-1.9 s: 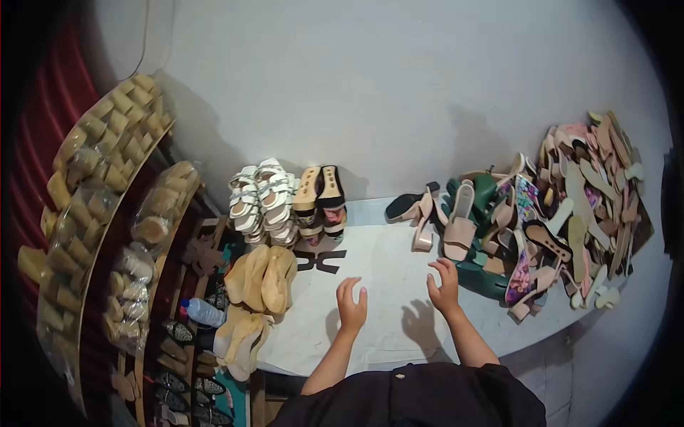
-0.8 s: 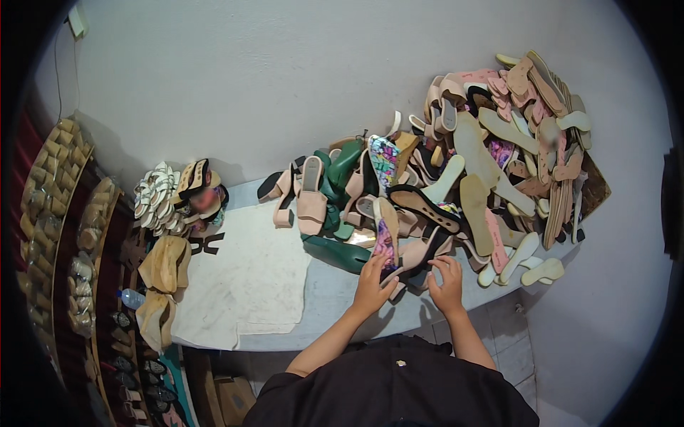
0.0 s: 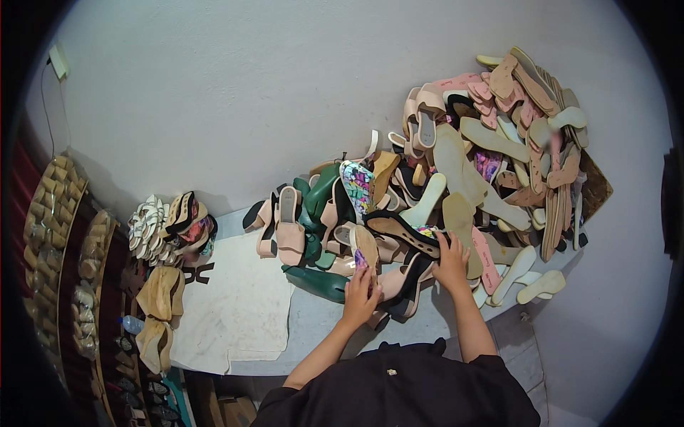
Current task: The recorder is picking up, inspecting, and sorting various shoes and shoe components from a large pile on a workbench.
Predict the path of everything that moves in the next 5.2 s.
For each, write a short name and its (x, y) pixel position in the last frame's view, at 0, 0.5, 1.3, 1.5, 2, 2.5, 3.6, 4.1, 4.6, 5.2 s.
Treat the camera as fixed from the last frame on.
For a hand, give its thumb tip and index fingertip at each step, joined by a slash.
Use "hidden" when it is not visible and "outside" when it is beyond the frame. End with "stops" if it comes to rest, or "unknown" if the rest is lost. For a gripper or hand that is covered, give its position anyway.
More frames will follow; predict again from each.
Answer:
purple floral wedge sole: (364, 254) (364, 262) (365, 261) (365, 263) (368, 260) (301, 286) (186, 301) (177, 281) (149, 232) (175, 202)
black-rimmed patterned wedge sole: (404, 233) (405, 232) (413, 223) (433, 224) (433, 254) (380, 282) (246, 302) (233, 304) stops
left hand: (382, 291)/(372, 270) (368, 286)/(354, 270) (368, 286)/(349, 273) (370, 288)/(356, 279) (366, 282)/(359, 269) (312, 319)/(291, 302) (199, 328)/(183, 314) (176, 309)/(163, 284) (147, 250)/(139, 235) (184, 231)/(176, 219)
right hand: (438, 264)/(440, 234) (435, 255)/(440, 236) (431, 248)/(444, 233) (446, 251)/(444, 250) (448, 282)/(444, 282) (405, 308)/(399, 305) (259, 315)/(267, 318) (213, 292)/(199, 256) (174, 249)/(164, 241) (183, 220)/(180, 211)

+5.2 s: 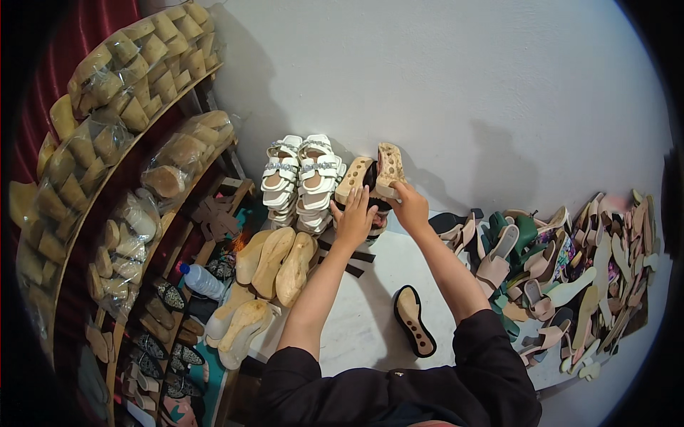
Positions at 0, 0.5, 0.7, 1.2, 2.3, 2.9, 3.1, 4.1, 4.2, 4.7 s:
purple floral wedge sole: (389, 171) (386, 167) (390, 162) (368, 155) (354, 172) (356, 173) (357, 173) (352, 165) (351, 164) (354, 170)
black-rimmed patterned wedge sole: (415, 321) (415, 321) (415, 321) (415, 321) (415, 321) (417, 308) (439, 282) (384, 177) stops
left hand: (375, 209)/(365, 187) (376, 209)/(364, 187) (376, 205)/(357, 180) (345, 164)/(345, 157) (358, 191)/(333, 184) (360, 191)/(336, 183) (363, 191)/(330, 179) (352, 190)/(344, 171) (354, 189)/(346, 170) (359, 187)/(345, 167)
right hand: (390, 198)/(394, 187) (388, 195)/(390, 181) (407, 193)/(409, 181) (425, 169)/(429, 145) (420, 219)/(422, 209) (414, 337)/(427, 307) (429, 300)/(445, 276) (383, 183)/(389, 168) stops

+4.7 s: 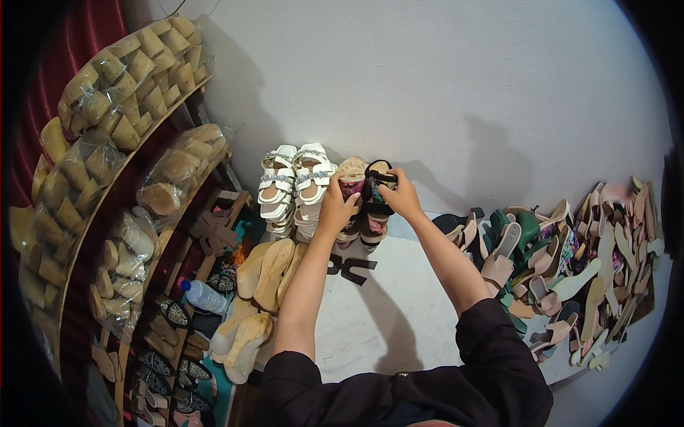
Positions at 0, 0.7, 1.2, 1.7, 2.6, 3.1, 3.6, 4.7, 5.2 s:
blue mosaic wedge sole: (566, 248) (566, 248) (566, 248) (566, 248) (566, 248) (557, 246) (574, 259) (542, 338) (555, 346)
left hand: (357, 195)/(341, 175) (363, 253)/(340, 235) (416, 346)/(411, 330) (476, 341)/(475, 327) (502, 340)/(507, 323) (504, 340)/(506, 323) (513, 329)/(507, 309) (511, 364)/(513, 340) (523, 371)/(526, 345)
right hand: (381, 187)/(390, 172) (415, 262)/(430, 240) (451, 349)/(458, 337) (517, 350)/(524, 341) (559, 305)/(568, 293) (542, 268)/(555, 258) (563, 285)/(570, 268) (580, 340)/(585, 330) (581, 345)/(596, 326)

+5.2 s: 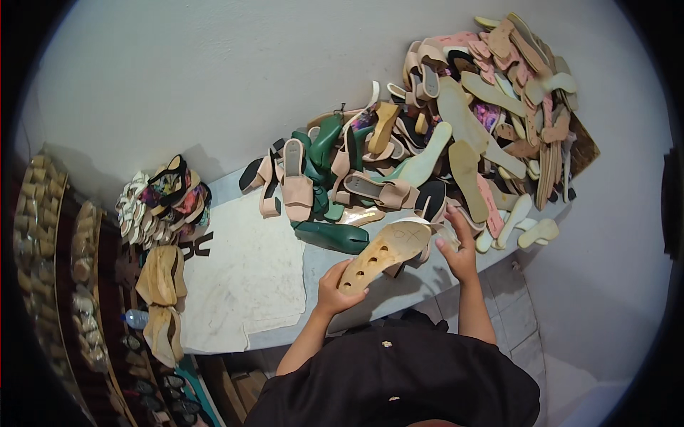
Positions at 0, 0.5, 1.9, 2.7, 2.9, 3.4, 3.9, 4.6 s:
blue mosaic wedge sole: (383, 254) (411, 222) (386, 207) (347, 252) (323, 273) (243, 307) stops
multicolour leaf-print wedge sole: hidden hidden (443, 125) (430, 94) (388, 147) (283, 275) (288, 280) (286, 281)
left hand: (366, 289)/(350, 260) (403, 264)/(381, 243) (391, 245)/(365, 235) (354, 281)/(343, 276) (335, 297)/(325, 293) (267, 324)/(259, 322) (263, 316)/(252, 314) (263, 323)/(237, 321)
right hand: (436, 242)/(454, 209) (446, 221)/(444, 196) (451, 136)/(457, 114) (441, 129)/(451, 83) (410, 175)/(404, 117) (302, 285)/(281, 283) (303, 304)/(287, 297) (294, 323)/(286, 309)

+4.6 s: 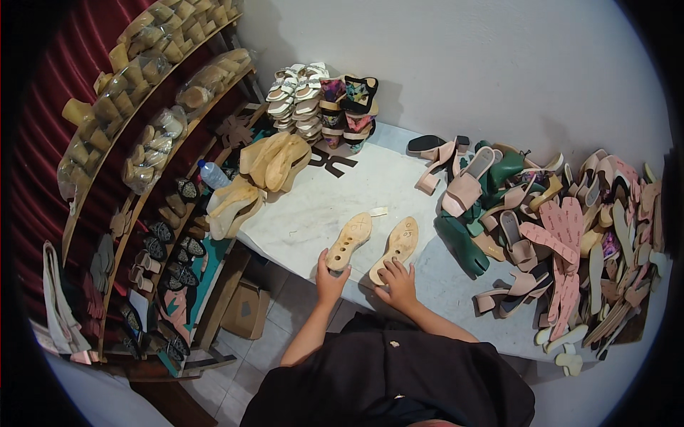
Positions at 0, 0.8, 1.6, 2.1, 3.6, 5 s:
blue mosaic wedge sole: (348, 241) (347, 214) (349, 219) (366, 225) (368, 203) (354, 66)
multicolour leaf-print wedge sole: (394, 250) (360, 234) (355, 246) (346, 246) (322, 204) (338, 68)
left hand: (349, 269)/(326, 249) (323, 231)/(324, 206) (327, 250)/(331, 230) (321, 216)/(335, 206) (327, 221)/(321, 205) (325, 76)/(327, 62)
right hand: (377, 289)/(382, 272) (323, 249)/(328, 240) (365, 231)/(365, 208) (363, 251)/(387, 238) (368, 223)/(375, 208) (356, 68)/(352, 58)

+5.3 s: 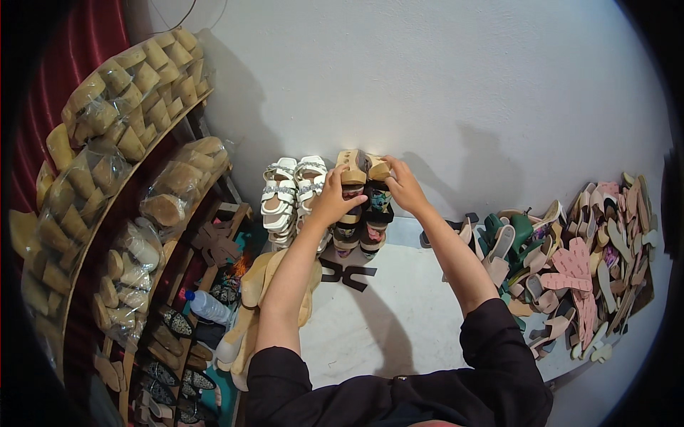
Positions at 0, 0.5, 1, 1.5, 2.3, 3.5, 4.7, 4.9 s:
blue mosaic wedge sole: (376, 168) (383, 172) (388, 174) (388, 174) (382, 167) (459, 185) stops
left hand: (358, 195)/(345, 166) (362, 200)/(336, 159) (347, 272)/(334, 253) (400, 295)/(404, 279) (387, 192)/(365, 165) (546, 337)/(550, 317) (532, 323)/(528, 318) (554, 317)/(550, 310)
right hand: (387, 178)/(385, 160) (378, 190)/(400, 153) (451, 302)/(475, 282) (503, 360)/(512, 353) (483, 351)/(486, 344) (555, 333)/(560, 321) (575, 328)/(579, 320) (590, 308)/(600, 294)

